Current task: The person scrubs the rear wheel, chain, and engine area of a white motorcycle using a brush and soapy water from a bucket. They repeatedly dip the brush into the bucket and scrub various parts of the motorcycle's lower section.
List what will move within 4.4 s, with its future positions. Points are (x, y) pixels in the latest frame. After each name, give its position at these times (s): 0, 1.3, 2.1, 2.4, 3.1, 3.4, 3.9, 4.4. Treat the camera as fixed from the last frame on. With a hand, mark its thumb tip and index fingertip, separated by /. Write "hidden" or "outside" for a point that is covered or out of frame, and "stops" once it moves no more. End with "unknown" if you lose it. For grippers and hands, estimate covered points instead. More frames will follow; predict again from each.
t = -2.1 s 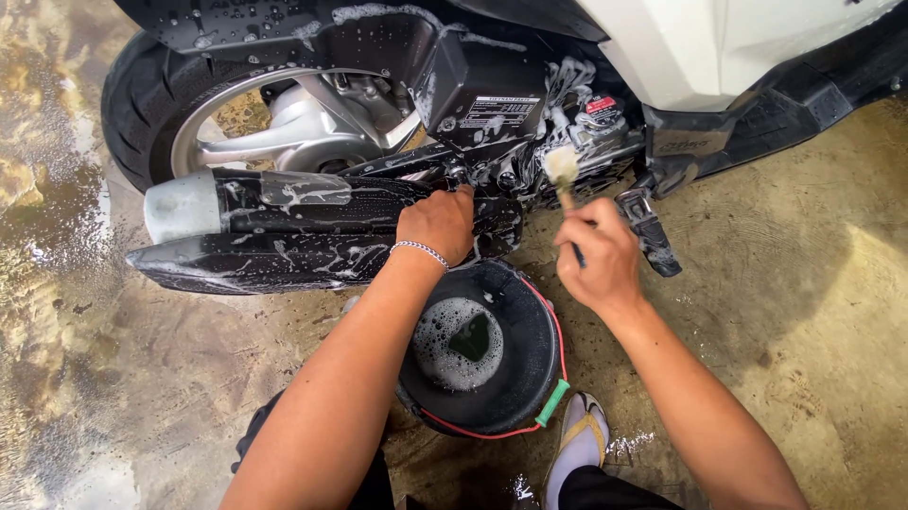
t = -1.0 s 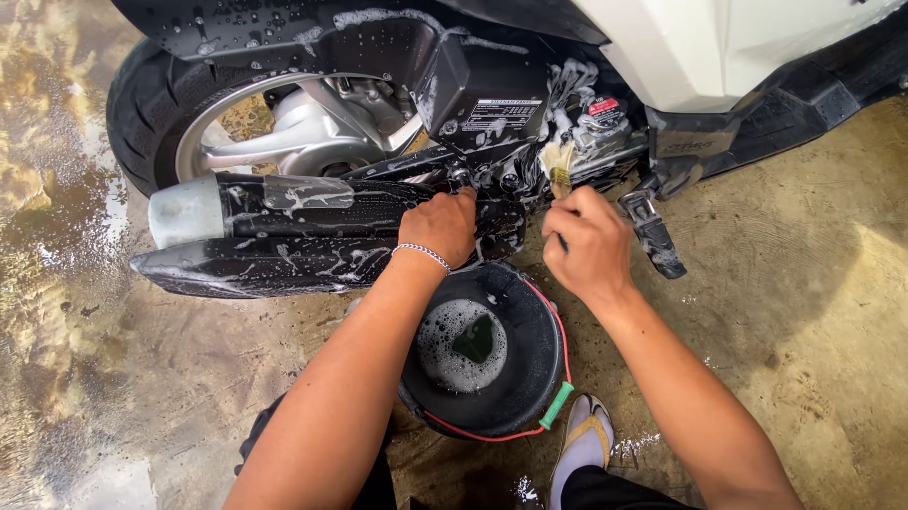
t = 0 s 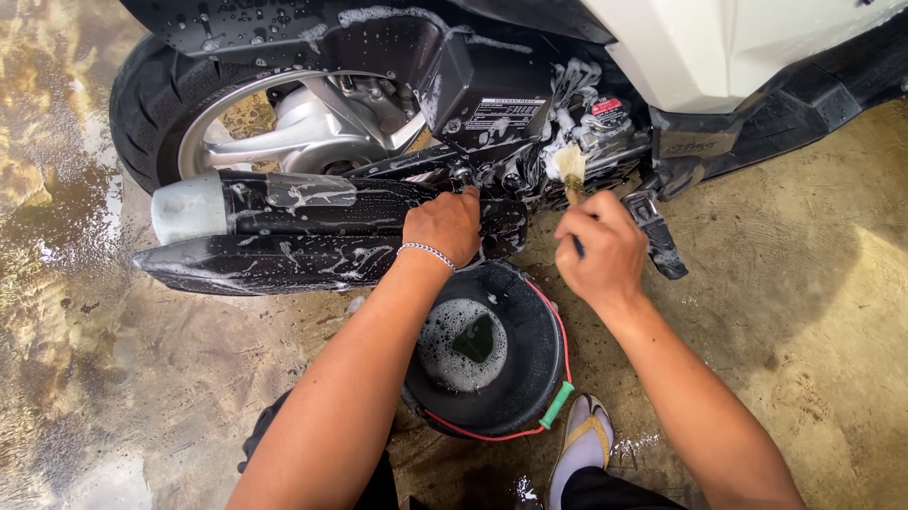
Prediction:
wooden-handled paintbrush: (573, 200) (607, 197) (591, 190) (598, 199) (617, 191) (641, 180) (614, 195) (593, 201)
right hand: (573, 223)/(564, 233) (599, 214)/(585, 223) (597, 207)/(579, 222) (594, 219)/(580, 233) (613, 207)/(597, 222) (632, 200)/(614, 214) (617, 207)/(603, 217) (588, 213)/(575, 220)

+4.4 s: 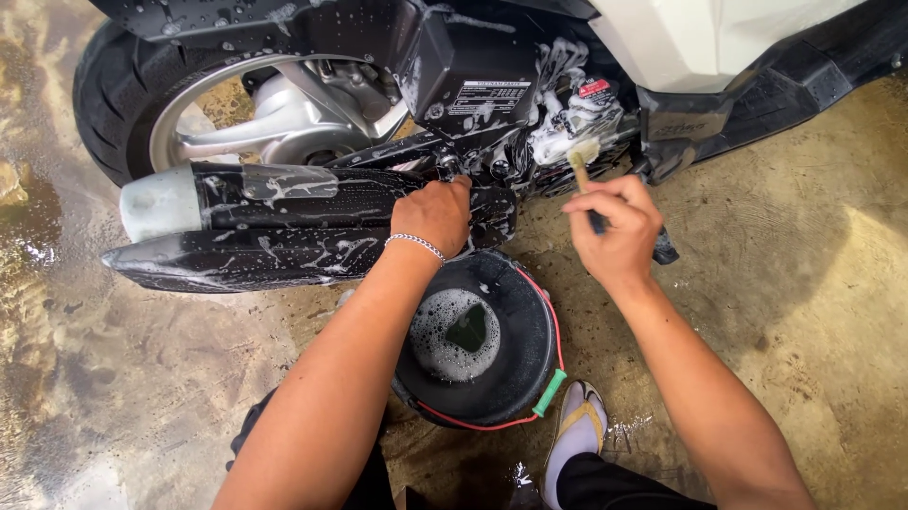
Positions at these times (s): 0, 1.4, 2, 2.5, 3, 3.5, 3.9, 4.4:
wooden-handled paintbrush: (585, 184) (575, 169) (556, 163) (559, 153) (507, 185) (559, 173) (559, 174) (537, 180)
left hand: (458, 208)/(457, 186) (448, 203)/(455, 190) (453, 203)/(462, 198) (468, 205)/(465, 186) (471, 214)/(465, 189) (479, 226)/(464, 203) (473, 216)/(457, 200) (463, 214)/(452, 207)
right hand: (580, 197)/(567, 205) (572, 181)/(554, 193) (550, 185)/(536, 195) (550, 177)/(536, 192) (508, 207)/(496, 218) (551, 183)/(549, 188) (561, 183)/(555, 171) (542, 195)/(531, 190)

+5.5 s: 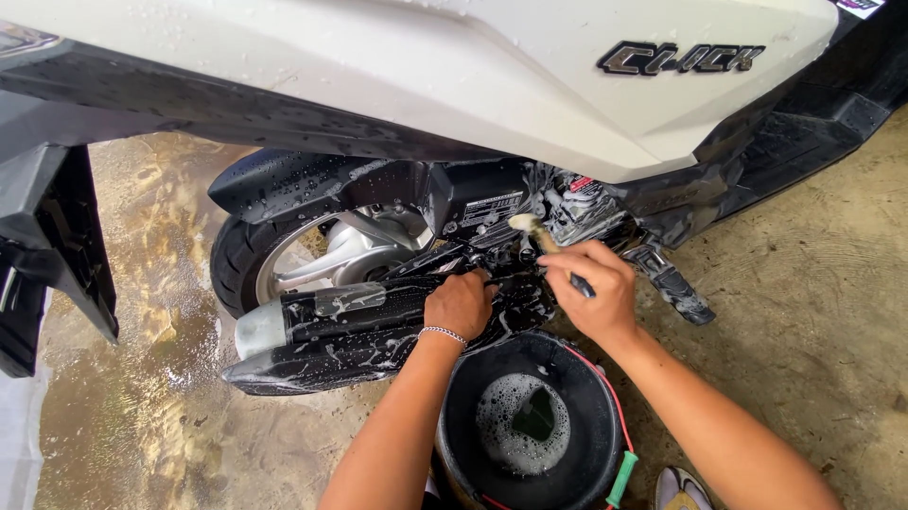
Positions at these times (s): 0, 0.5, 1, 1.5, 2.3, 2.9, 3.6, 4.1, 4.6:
wooden-handled paintbrush: (550, 252) (520, 267) (521, 267) (520, 272) (505, 280) (500, 277) (507, 248) (519, 252) (563, 221)
right hand: (553, 263)/(542, 259) (528, 285)/(515, 289) (524, 280)/(512, 286) (524, 284)/(515, 287) (513, 294)/(508, 303) (506, 291)/(499, 297) (513, 271)/(497, 274) (526, 265)/(513, 263) (566, 235)/(549, 229)

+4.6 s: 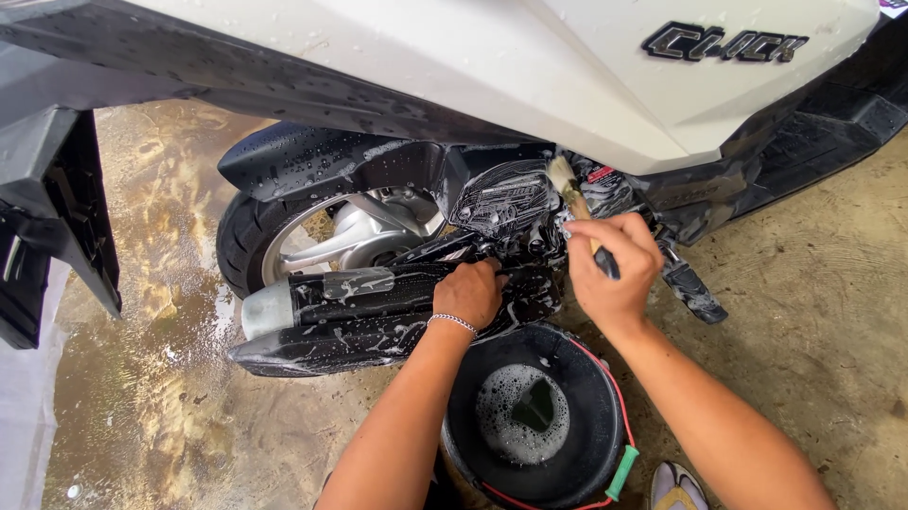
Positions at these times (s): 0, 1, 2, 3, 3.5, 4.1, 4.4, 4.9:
wooden-handled paintbrush: (582, 215) (571, 223) (571, 227) (574, 227) (569, 234) (568, 243) (582, 228) (571, 229)
left hand: (500, 281)/(495, 274) (499, 280)/(494, 273) (500, 280)/(495, 273) (500, 280)/(495, 275) (498, 282)/(493, 275) (498, 282)/(494, 273) (500, 283)/(497, 274) (479, 254)/(484, 255)
right hand: (584, 229)/(568, 223) (572, 238)/(561, 228) (567, 242)/(556, 238) (573, 238)/(558, 236) (570, 247)/(559, 245) (570, 254)/(561, 252) (581, 244)/(564, 242) (573, 242)/(555, 244)

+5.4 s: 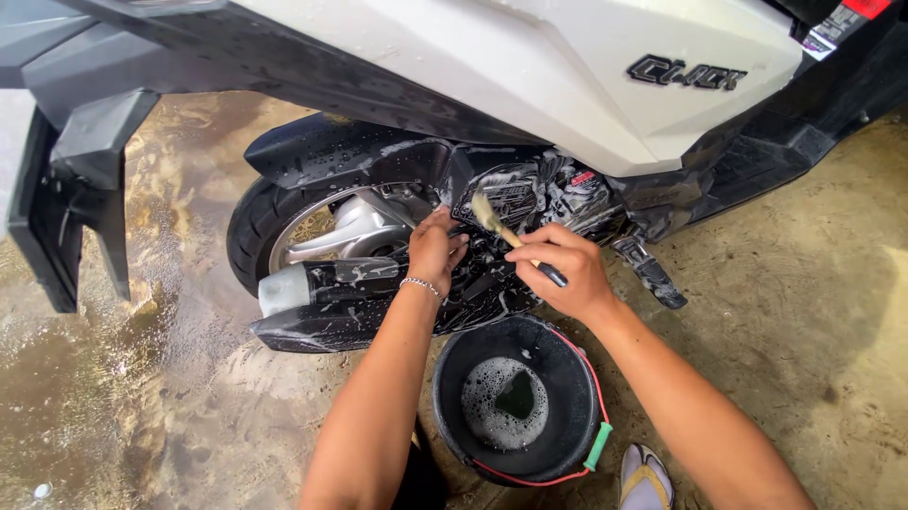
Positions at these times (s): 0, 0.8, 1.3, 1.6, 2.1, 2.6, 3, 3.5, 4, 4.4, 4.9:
wooden-handled paintbrush: (516, 242) (498, 228) (506, 215) (508, 217) (496, 227) (485, 216) (493, 216) (541, 191) (564, 185) (587, 181) (545, 195)
left hand: (442, 211)/(450, 211) (429, 204)/(445, 208) (447, 213)/(445, 206) (446, 217)/(447, 209) (447, 225)/(453, 208) (450, 235)/(453, 207) stops
right hand: (521, 252)/(512, 257) (505, 232)/(497, 234) (512, 224)/(503, 226) (517, 224)/(514, 228) (506, 233)/(498, 237) (495, 221)/(489, 223) (502, 226)/(496, 226) (547, 194)/(546, 197) (569, 192)/(573, 184) (588, 191)/(588, 177) (547, 203)/(548, 195)

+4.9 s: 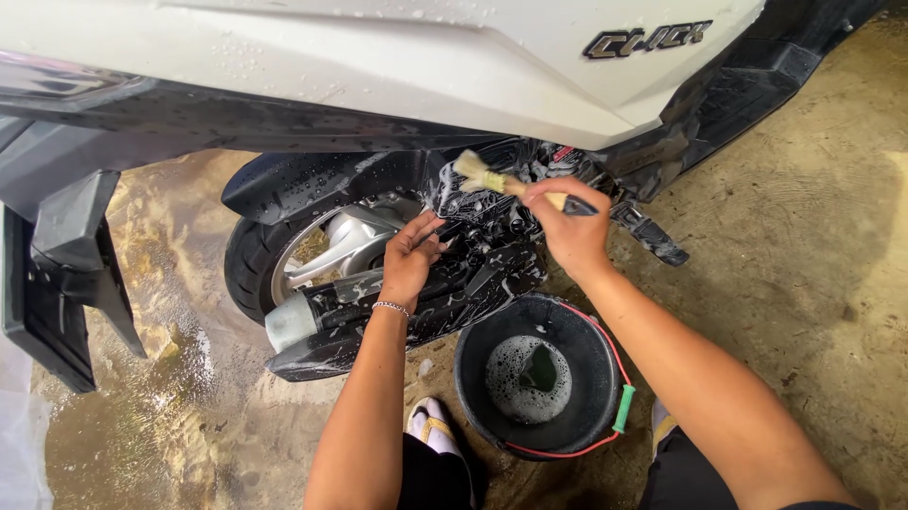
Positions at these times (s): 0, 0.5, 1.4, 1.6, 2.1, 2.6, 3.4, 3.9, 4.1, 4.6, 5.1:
wooden-handled paintbrush: (524, 190) (553, 176) (492, 206) (498, 205) (524, 226) (514, 241) (539, 230) (538, 232) (515, 245) (533, 234) (538, 229)
right hand: (527, 197)/(526, 190) (560, 186)/(553, 175) (499, 215)/(491, 208) (503, 214)/(498, 209) (526, 234)/(522, 226) (513, 247)/(512, 242) (540, 241)/(537, 234) (538, 236)/(533, 232) (513, 250)/(512, 247) (527, 238)/(527, 239) (534, 236)/(531, 233)

